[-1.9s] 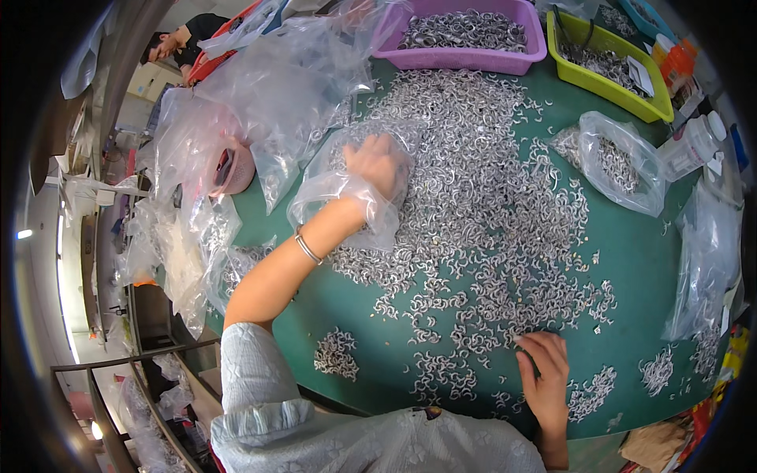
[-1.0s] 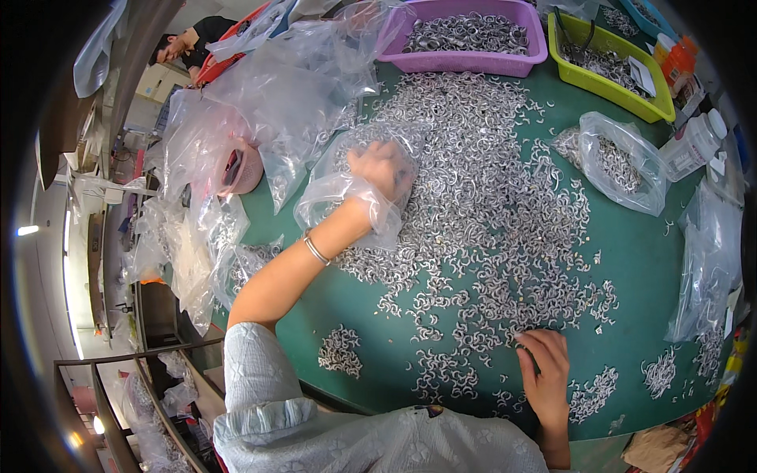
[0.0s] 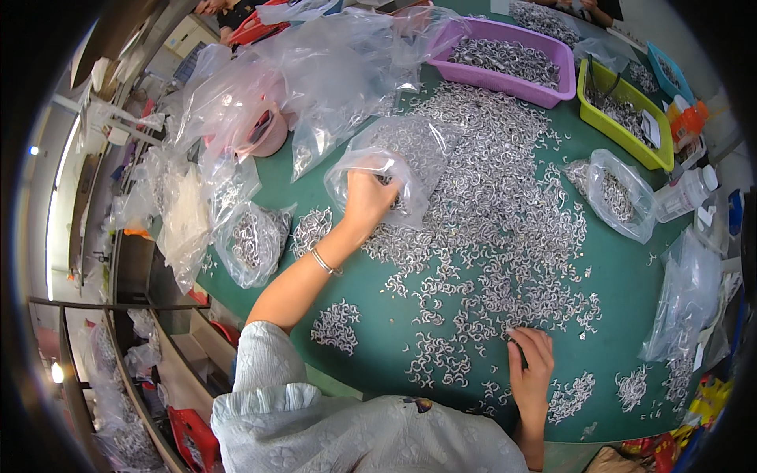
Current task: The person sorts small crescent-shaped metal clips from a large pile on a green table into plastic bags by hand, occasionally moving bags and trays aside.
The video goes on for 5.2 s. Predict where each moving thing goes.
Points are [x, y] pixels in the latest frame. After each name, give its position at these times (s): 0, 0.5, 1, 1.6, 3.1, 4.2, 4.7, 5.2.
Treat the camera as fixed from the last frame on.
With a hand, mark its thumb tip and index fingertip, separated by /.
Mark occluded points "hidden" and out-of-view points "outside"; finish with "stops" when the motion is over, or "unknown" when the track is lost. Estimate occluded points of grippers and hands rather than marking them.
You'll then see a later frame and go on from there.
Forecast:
left hand: [400, 173]/[400, 164] [393, 178]/[393, 169] [403, 210]/[407, 201] [405, 209]/[402, 208] [610, 303]/[607, 303] [600, 207]/[614, 201] [596, 200]/[611, 195] [592, 199]/[609, 193]
right hand: [511, 345]/[513, 333] [509, 358]/[509, 349] [505, 361]/[505, 351] [502, 361]/[503, 350] [596, 410]/[600, 404] [630, 271]/[637, 249] [619, 229]/[622, 213] [598, 250]/[596, 216]

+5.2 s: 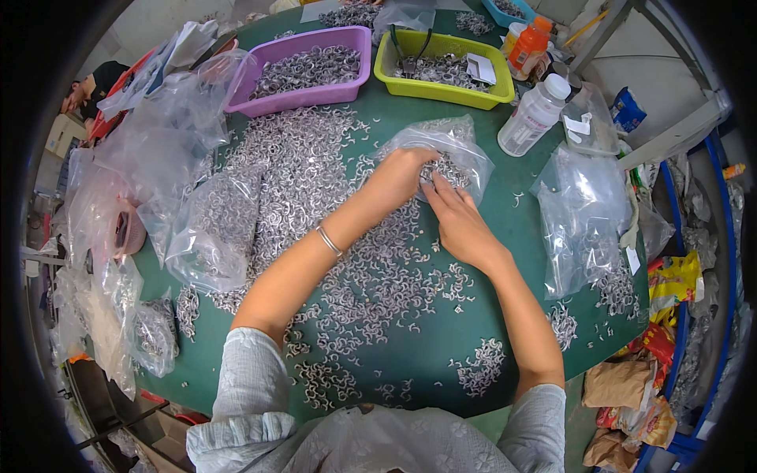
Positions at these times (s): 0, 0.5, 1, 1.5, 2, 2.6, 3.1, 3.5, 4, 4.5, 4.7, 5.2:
left hand: [420, 169]/[438, 154] [422, 176]/[436, 174] [422, 177]/[435, 174] [427, 181]/[438, 177] [428, 179]/[438, 177] [427, 180]/[440, 175] [450, 174]/[460, 156] [451, 172]/[455, 159] [448, 174]/[451, 157] [440, 166]/[442, 158] [431, 172]/[431, 167] [415, 197]/[415, 194]
right hand: [446, 216]/[428, 185] [467, 168]/[469, 158] [465, 169]/[467, 155] [466, 170]/[466, 157] [469, 167]/[468, 158] [466, 170]/[468, 159] [460, 171]/[465, 160] [457, 174]/[462, 162] [456, 168]/[460, 160] [458, 172]/[463, 161] [447, 180]/[446, 168] [445, 183]/[438, 171]

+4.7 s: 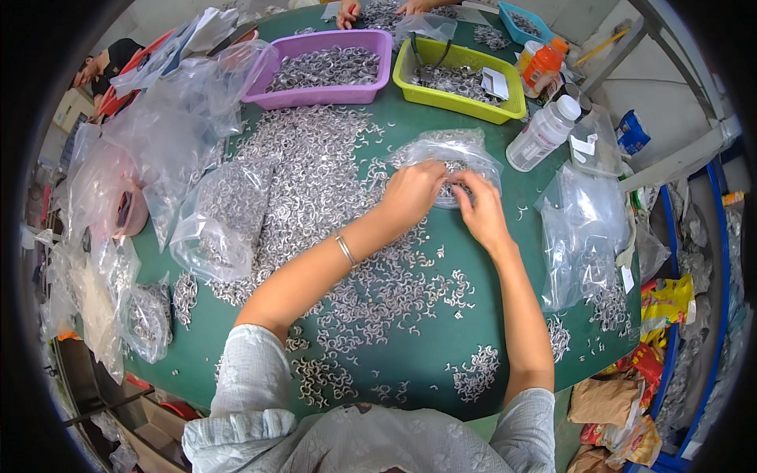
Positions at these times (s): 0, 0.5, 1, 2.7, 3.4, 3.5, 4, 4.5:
left hand: [441, 180]/[440, 175] [423, 204]/[423, 201] [423, 210]/[425, 206] unknown

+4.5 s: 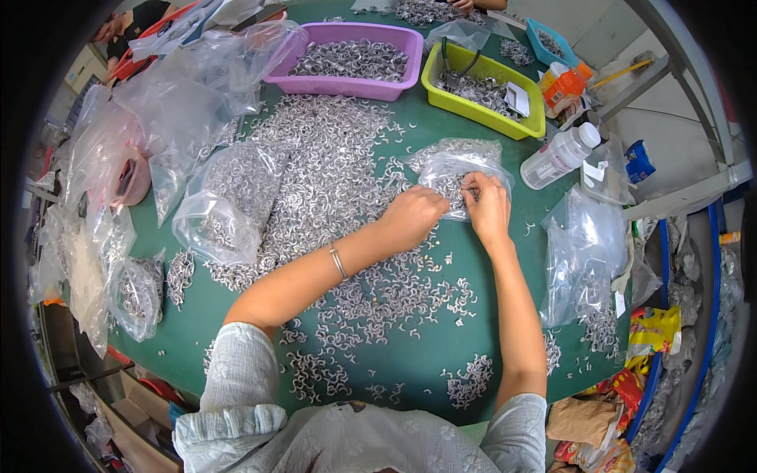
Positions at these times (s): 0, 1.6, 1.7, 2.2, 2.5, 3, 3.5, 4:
small clear plastic bag of metal clips: [461, 174] [465, 178] [466, 178] [465, 177] [465, 177] [461, 178] [461, 178] [480, 179]
left hand: [440, 215]/[440, 213] [432, 215]/[435, 211] [432, 215]/[435, 210] [430, 219]/[434, 215] [433, 222]/[437, 218] [446, 258]/[446, 253] [427, 228]/[436, 237] [452, 159]/[439, 167]
right hand: [466, 194]/[469, 184] [463, 221]/[462, 206] [464, 222]/[464, 207] [452, 211]/[455, 199] [451, 211]/[454, 200] [455, 206]/[460, 198] [448, 222]/[449, 212] [505, 194]/[522, 176]

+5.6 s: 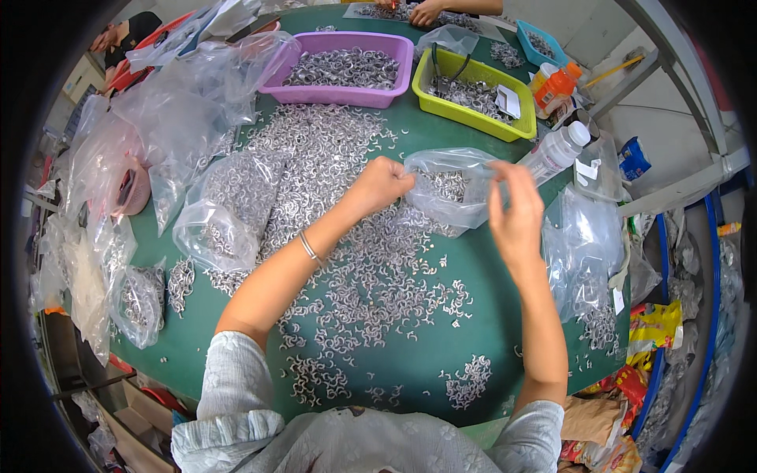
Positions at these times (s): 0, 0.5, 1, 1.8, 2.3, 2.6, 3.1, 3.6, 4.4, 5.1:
left hand: [414, 177]/[398, 193] [414, 175]/[399, 186] [413, 177]/[398, 189] [409, 179]/[399, 190] [410, 180]/[397, 190] [415, 173]/[405, 162] [436, 165]/[434, 160] [450, 166]/[448, 170] [414, 168]/[389, 170] [419, 198]/[406, 206]
right hand: [496, 186]/[496, 169] [444, 181]/[440, 163] [436, 174]/[436, 166] [428, 174]/[434, 165] [432, 180]/[434, 170] [442, 186]/[443, 176] [445, 173]/[447, 166] [455, 170]/[456, 158] [478, 189]/[507, 167] [476, 192]/[492, 161]

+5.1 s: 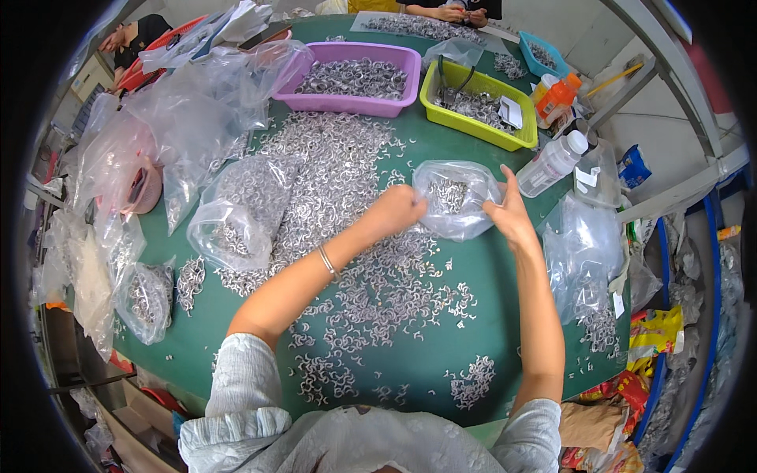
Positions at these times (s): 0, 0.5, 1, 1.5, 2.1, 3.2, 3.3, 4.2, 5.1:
small clear plastic bag of metal clips: [454, 199] [482, 199] [447, 224] [444, 232] [460, 223] [454, 227] [457, 227] [453, 227] [451, 232]
left hand: [426, 204]/[413, 212] [457, 192]/[441, 199] [429, 243]/[416, 247] [415, 239]/[407, 241] [433, 213]/[418, 222] [428, 222]/[415, 227] [429, 222]/[416, 227] [423, 232]/[411, 237] [420, 248]/[406, 252]
right hand: [480, 199]/[495, 170] [512, 199]/[511, 191] [486, 241]/[478, 229] [478, 247]/[477, 232] [456, 223]/[458, 212] [467, 234]/[456, 220] [458, 230]/[445, 217] [451, 238]/[450, 228] [447, 265]/[448, 247]

